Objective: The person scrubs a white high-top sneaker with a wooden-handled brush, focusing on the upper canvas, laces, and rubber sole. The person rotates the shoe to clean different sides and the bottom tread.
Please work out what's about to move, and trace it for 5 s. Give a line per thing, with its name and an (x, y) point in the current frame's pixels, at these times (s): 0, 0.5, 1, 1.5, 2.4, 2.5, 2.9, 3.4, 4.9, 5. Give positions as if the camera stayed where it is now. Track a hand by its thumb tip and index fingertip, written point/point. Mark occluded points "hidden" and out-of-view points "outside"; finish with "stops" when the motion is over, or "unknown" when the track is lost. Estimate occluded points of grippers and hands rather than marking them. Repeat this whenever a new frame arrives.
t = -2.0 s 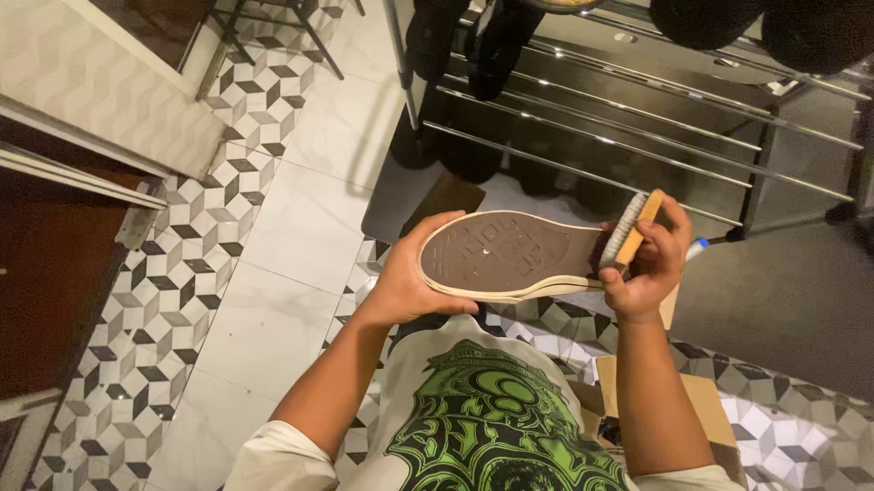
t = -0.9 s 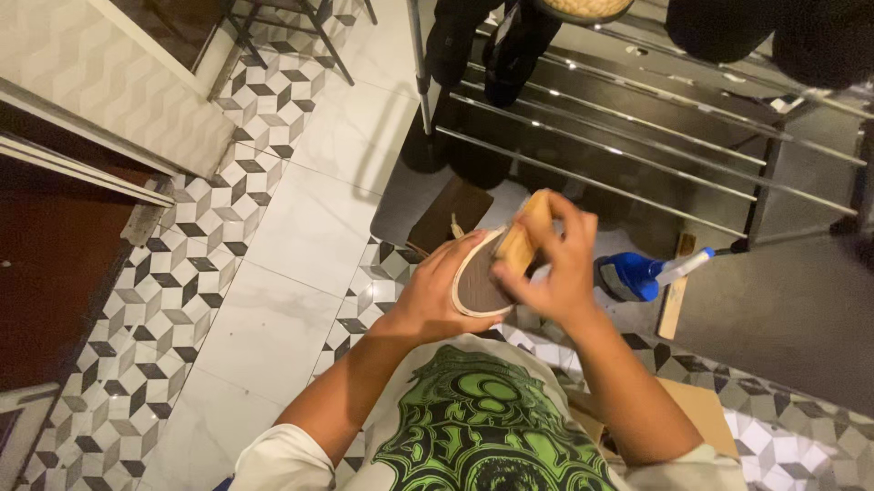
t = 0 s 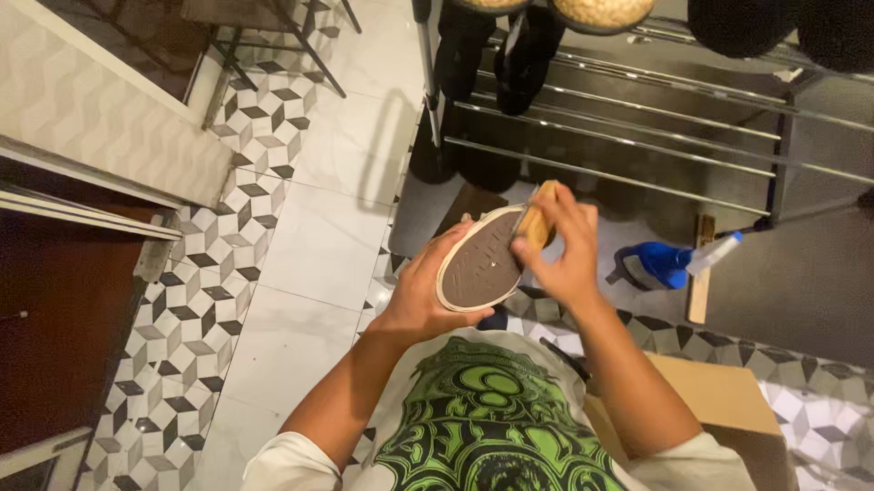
white high-top sneaker with brown sole: (488, 256) (487, 248) (496, 249) (504, 254) (530, 248) (492, 264) (497, 257) (501, 249) (513, 231) (512, 232)
wooden scrub brush: (537, 218) (529, 235) (596, 217) (611, 218) (485, 277) (519, 243) (516, 263) (542, 228) (484, 278) (486, 270)
left hand: (488, 315)/(466, 227) (485, 308)/(469, 214) (459, 307)/(442, 209) (461, 310)/(442, 206) (505, 311)/(464, 206) (508, 316)/(462, 209) (502, 316)/(466, 213) (503, 308)/(472, 215) (498, 276)/(461, 201) (501, 293)/(456, 208)
right hand: (508, 258)/(529, 209) (504, 263)/(526, 215) (617, 206)/(607, 184) (623, 215)/(620, 192) (463, 306)/(477, 255) (487, 271)/(511, 223) (499, 301)/(509, 242) (504, 271)/(538, 216) (468, 323)/(501, 259) (471, 308)/(499, 244)

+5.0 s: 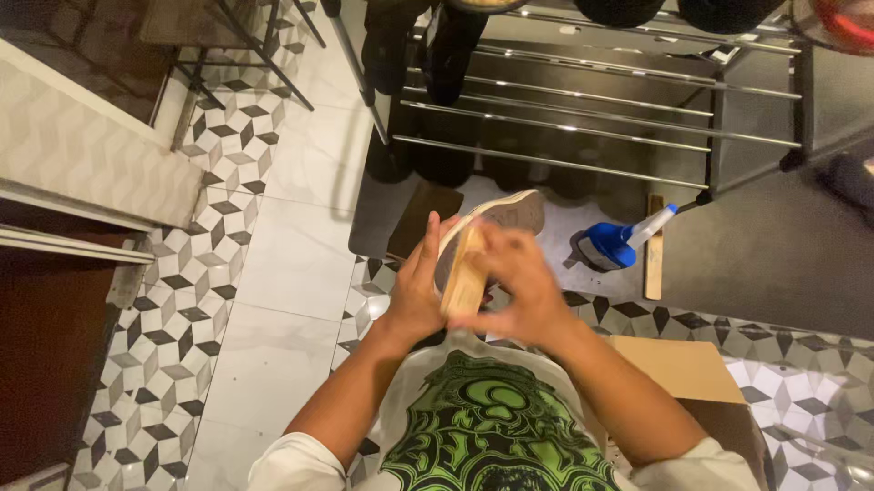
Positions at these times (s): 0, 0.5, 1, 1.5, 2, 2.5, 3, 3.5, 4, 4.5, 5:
white high-top sneaker with brown sole: (489, 232) (489, 243) (484, 245) (477, 243) (474, 252) (485, 252) (502, 253) (494, 253) (484, 252) (483, 256) (477, 251)
wooden scrub brush: (466, 273) (476, 255) (474, 264) (494, 245) (493, 264) (559, 214) (595, 211) (588, 214) (509, 241) (474, 277) (488, 265)
left hand: (485, 293)/(430, 213) (492, 307)/(445, 223) (485, 315)/(438, 231) (485, 295)/(433, 222) (487, 317)/(442, 232) (474, 316)/(428, 218) (462, 325)/(428, 207) (465, 315)/(446, 217) (490, 305)/(468, 216) (493, 318)/(473, 233) (487, 318)/(458, 229)
right hand: (456, 312)/(476, 245) (453, 308)/(478, 240) (460, 300)/(487, 241) (467, 302)/(498, 237) (480, 302)/(500, 235) (535, 241)/(583, 183) (610, 211)/(617, 194) (597, 218)/(611, 194) (488, 274)/(530, 217) (461, 322)/(482, 260) (467, 312)/(507, 226)

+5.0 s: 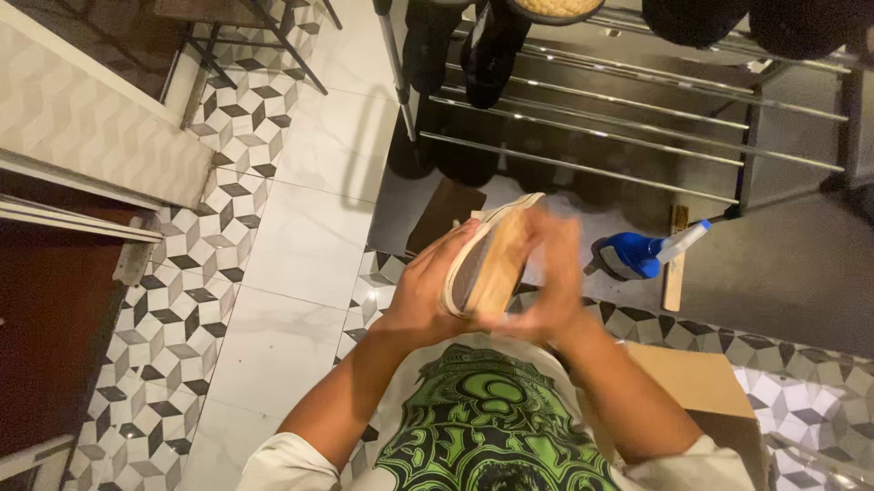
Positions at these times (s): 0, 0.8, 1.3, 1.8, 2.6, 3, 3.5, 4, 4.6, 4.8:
white high-top sneaker with brown sole: (488, 251) (495, 248) (487, 249) (482, 252) (483, 257) (480, 255) (475, 258) (481, 253) (476, 264) (478, 250)
wooden scrub brush: (498, 266) (508, 293) (558, 212) (508, 299) (527, 243) (513, 262) (497, 254) (448, 312) (499, 236) (466, 302)
left hand: (493, 319)/(470, 227) (490, 316)/(476, 222) (481, 312)/(453, 215) (482, 307)/(457, 217) (489, 306)/(464, 223) (492, 306)/(468, 218) (487, 312)/(466, 224) (484, 291)/(472, 219) (485, 313)/(465, 231) (484, 299)/(463, 224)
right hand: (475, 312)/(521, 227) (499, 344)/(507, 288) (528, 241)/(581, 170) (534, 249)/(535, 236) (562, 203)/(554, 212) (484, 323)/(515, 212) (476, 291)/(512, 204) (442, 360)/(450, 276) (475, 263)/(517, 194) (461, 329)/(475, 262)

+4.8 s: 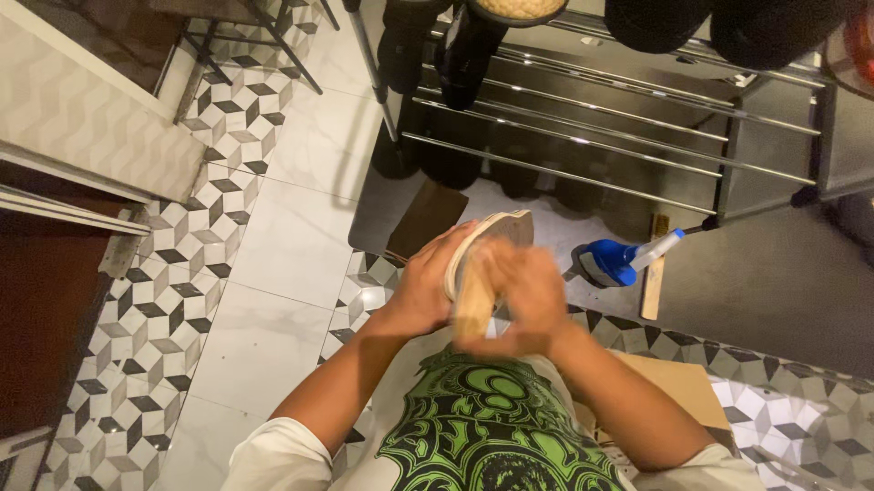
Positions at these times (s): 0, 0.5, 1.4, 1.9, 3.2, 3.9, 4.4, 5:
white high-top sneaker with brown sole: (486, 247) (489, 251) (480, 238) (480, 246) (503, 241) (488, 256) (495, 253) (524, 239)
wooden scrub brush: (474, 297) (527, 222) (476, 300) (539, 223) (622, 224) (507, 248) (530, 229) (488, 295)
left hand: (490, 296)/(472, 220) (494, 310)/(475, 222) (488, 298)/(462, 210) (476, 308)/(454, 208) (459, 298)/(443, 201) (499, 310)/(458, 197) (501, 309)/(459, 202) (498, 290)/(474, 199)
right hand: (467, 324)/(485, 257) (502, 241)/(544, 180) (471, 344)/(477, 269) (518, 244)/(554, 184) (642, 234)/(638, 201) (478, 276)/(519, 202) (497, 277)/(531, 194) (472, 329)/(493, 260)

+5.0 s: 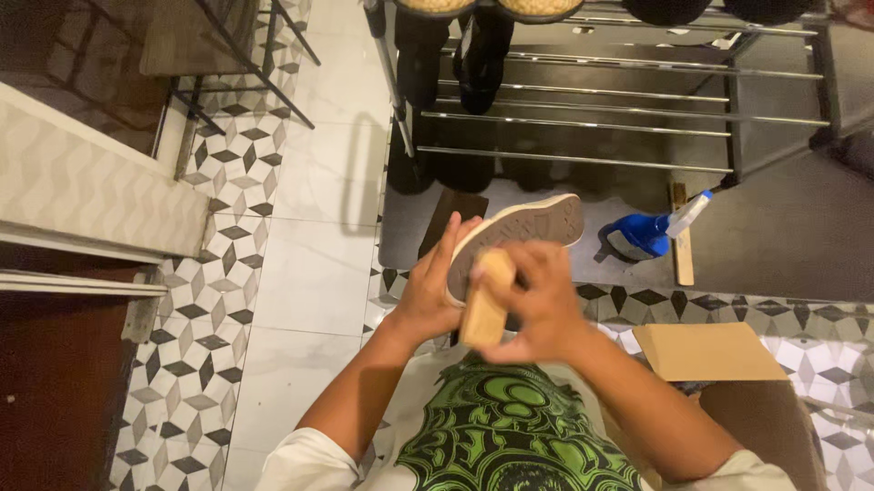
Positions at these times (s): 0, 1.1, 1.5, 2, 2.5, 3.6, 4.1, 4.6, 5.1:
white high-top sneaker with brown sole: (513, 237) (523, 229) (524, 225) (510, 240) (513, 238) (457, 230) (465, 227) (510, 246) (509, 262)
wooden scrub brush: (488, 299) (491, 278) (483, 280) (517, 230) (500, 285) (577, 207) (566, 212) (492, 274) (478, 261)
left hand: (498, 291)/(458, 207) (503, 304)/(443, 199) (507, 291)/(452, 216) (504, 303)/(445, 213) (493, 312)/(437, 210) (416, 290)/(368, 201) (432, 284)/(379, 204) (492, 311)/(430, 210) (494, 321)/(480, 264)
right hand: (479, 334)/(485, 263) (483, 317)/(485, 249) (468, 319)/(488, 247) (489, 281)/(519, 204) (489, 330)/(487, 262) (543, 248)/(570, 189) (530, 232)/(562, 178) (475, 318)/(477, 249) (460, 324)/(496, 232)

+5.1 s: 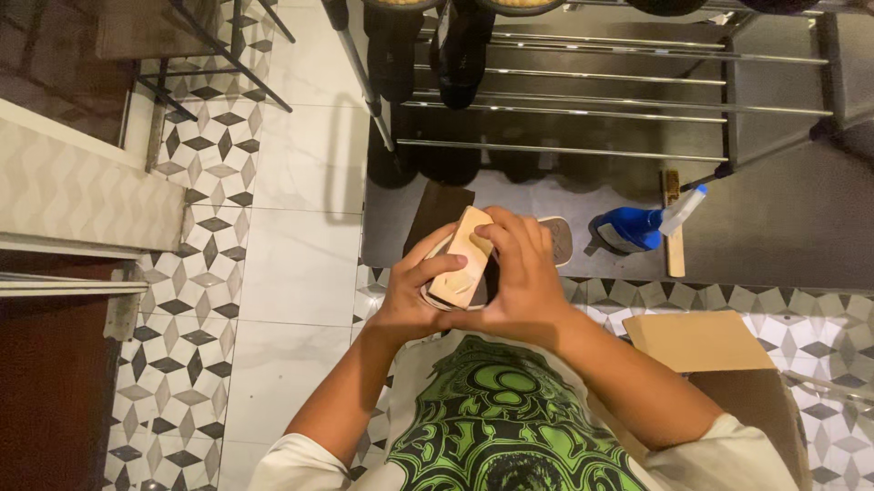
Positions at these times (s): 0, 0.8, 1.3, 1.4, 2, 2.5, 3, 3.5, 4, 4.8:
white high-top sneaker with brown sole: (494, 256) (486, 251) (487, 242) (480, 238) (457, 233) (452, 237) (455, 229) (480, 231) (500, 228) (516, 223)
wooden scrub brush: (463, 256) (403, 231) (410, 227) (439, 239) (460, 231) (482, 204) (528, 282) (465, 214) (486, 245) (466, 248)
left hand: (480, 316)/(464, 259) (408, 302)/(392, 226) (419, 248)/(405, 224) (426, 258)/(436, 226) (482, 270)/(475, 219) (507, 250)/(498, 183) (533, 334)/(551, 269) (480, 249)/(461, 171) (499, 307)/(467, 189) (474, 298)/(464, 232)
right hand: (445, 320)/(480, 227) (543, 286)/(563, 221) (527, 283)/(557, 220) (522, 282)/(554, 219) (496, 281)/(533, 221) (490, 286)/(524, 227) (500, 283)/(538, 222) (514, 284)/(565, 226) (537, 284)/(592, 227) (558, 284)/(618, 224)

